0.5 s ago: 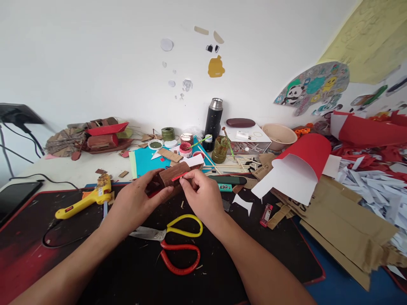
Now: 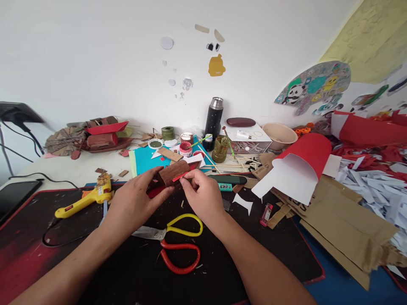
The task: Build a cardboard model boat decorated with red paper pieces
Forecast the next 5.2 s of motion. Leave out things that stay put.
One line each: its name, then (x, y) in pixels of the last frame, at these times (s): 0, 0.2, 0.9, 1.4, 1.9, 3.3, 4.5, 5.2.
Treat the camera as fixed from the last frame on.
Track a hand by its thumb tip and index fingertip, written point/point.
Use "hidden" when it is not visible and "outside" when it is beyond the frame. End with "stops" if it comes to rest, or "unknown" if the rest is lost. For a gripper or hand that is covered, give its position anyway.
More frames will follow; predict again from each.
left hand: (170, 185)/(160, 168) (170, 185)/(161, 168) (170, 185)/(160, 167) (171, 183)/(163, 171) (169, 181)/(163, 171) (171, 180)/(166, 176) (170, 185)/(161, 170) (170, 185)/(160, 170)

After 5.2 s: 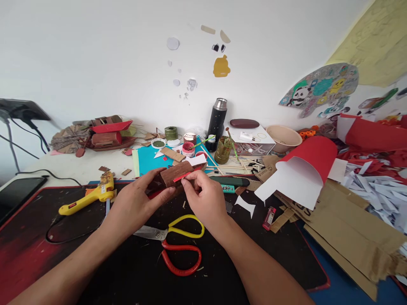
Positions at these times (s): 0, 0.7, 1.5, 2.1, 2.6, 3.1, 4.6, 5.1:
red and brown cardboard boat: (177, 178) (177, 179) (173, 176) (175, 177) (175, 177) (163, 167) (178, 175) (179, 176)
left hand: (173, 185)/(163, 170) (174, 184)/(165, 170) (169, 178)/(165, 172) (169, 183)/(161, 166) (170, 183)/(162, 166) (154, 172)/(149, 154) (172, 181)/(168, 170) (175, 182)/(169, 170)
right hand: (185, 180)/(184, 183) (184, 179)/(184, 184) (188, 176)/(187, 179) (189, 176)/(185, 174) (188, 176)/(184, 175) stops

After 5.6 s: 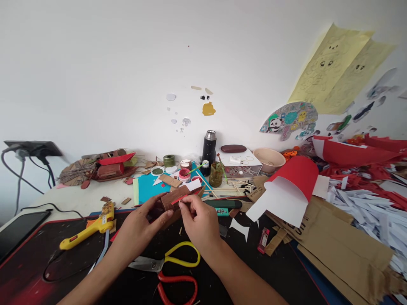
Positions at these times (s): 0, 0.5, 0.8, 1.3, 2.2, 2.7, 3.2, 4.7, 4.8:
red and brown cardboard boat: (176, 202) (176, 203) (176, 203) (176, 203) (176, 203) (175, 203) (167, 196) (175, 200) (176, 199)
left hand: (171, 207)/(169, 195) (171, 208)/(167, 199) (171, 208)/(167, 198) (171, 207)/(167, 197) (171, 208)/(166, 196) (169, 205)/(165, 197) (161, 198)/(162, 193) (168, 204)/(165, 189) (166, 203)/(165, 188)
right hand: (182, 203)/(180, 204) (181, 203)/(180, 204) (181, 203)/(180, 204) (182, 202)/(180, 204) (182, 202)/(180, 205) (183, 201)/(181, 205) (182, 201)/(180, 205) (187, 191)/(184, 207) (187, 191)/(184, 206)

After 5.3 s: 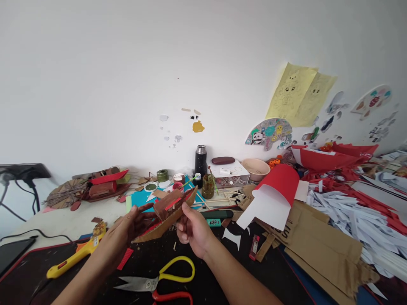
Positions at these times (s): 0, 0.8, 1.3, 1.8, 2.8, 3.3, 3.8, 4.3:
red and brown cardboard boat: (167, 213) (165, 214) (156, 203) (156, 203) (141, 224) (144, 219) (150, 203) (154, 205)
left hand: (144, 206)/(153, 205) (154, 227)/(164, 216) (156, 219)/(156, 205) (159, 222)/(157, 206) (123, 200)/(138, 195) (119, 205)/(132, 201) (126, 203)/(136, 204) (135, 210)/(139, 205)
right hand: (184, 201)/(179, 217) (187, 199)/(177, 218) (174, 212)/(163, 213) (168, 216)/(166, 225) (167, 225)/(173, 235) (177, 206)/(177, 230) (187, 197)/(181, 211) (185, 198)/(187, 214)

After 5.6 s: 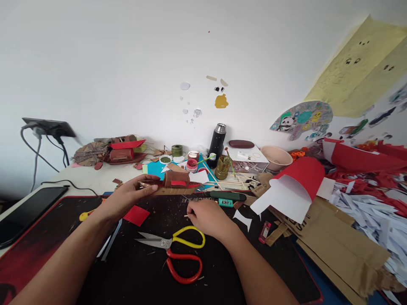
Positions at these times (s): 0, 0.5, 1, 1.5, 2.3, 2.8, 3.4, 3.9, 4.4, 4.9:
yellow hot glue gun: (85, 216) (85, 216) (85, 216) (85, 216) (85, 216) (85, 216) (112, 204) (112, 199) (123, 181) (156, 194)
tiny wooden stick: (186, 216) (172, 229) (171, 214) (174, 207) (175, 208) (175, 206) (179, 201) (179, 202) (186, 193) (196, 183)
left hand: (159, 186)/(160, 179) (158, 201)/(159, 185) (154, 199)/(154, 181) (174, 203)/(173, 203) (173, 210)/(172, 212) (175, 207)/(173, 210) (114, 206)/(115, 197) (108, 204)/(108, 203) (135, 187)/(134, 189) (161, 202)/(157, 215)
right hand: (191, 215)/(189, 218) (177, 230)/(176, 231) (172, 217)/(175, 217) (173, 210)/(178, 210) (175, 204)/(179, 207) (174, 204)/(178, 205) (179, 198)/(182, 201) (179, 199)/(182, 202) (186, 191)/(188, 195) (197, 183)/(202, 191)

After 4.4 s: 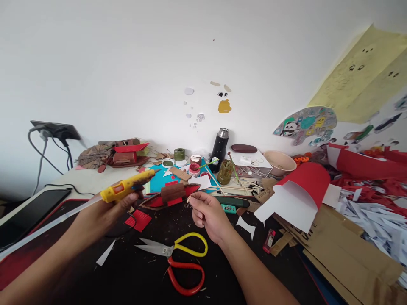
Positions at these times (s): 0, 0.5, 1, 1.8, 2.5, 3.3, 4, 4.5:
yellow hot glue gun: (127, 186) (158, 200) (163, 207) (163, 208) (163, 210) (160, 210) (164, 216) (168, 218)
tiny wooden stick: (189, 198) (199, 188) (198, 191) stops
left hand: (138, 192)/(137, 193) (164, 208)/(159, 221) (169, 215)/(171, 205) (170, 214)/(169, 208) (168, 218)/(170, 211) (164, 215)/(164, 206) (167, 221)/(169, 210) (171, 223)/(173, 213)
right hand: (189, 197)/(191, 200) (200, 189)/(205, 196) (199, 190)/(206, 202) (197, 193)/(202, 201) stops

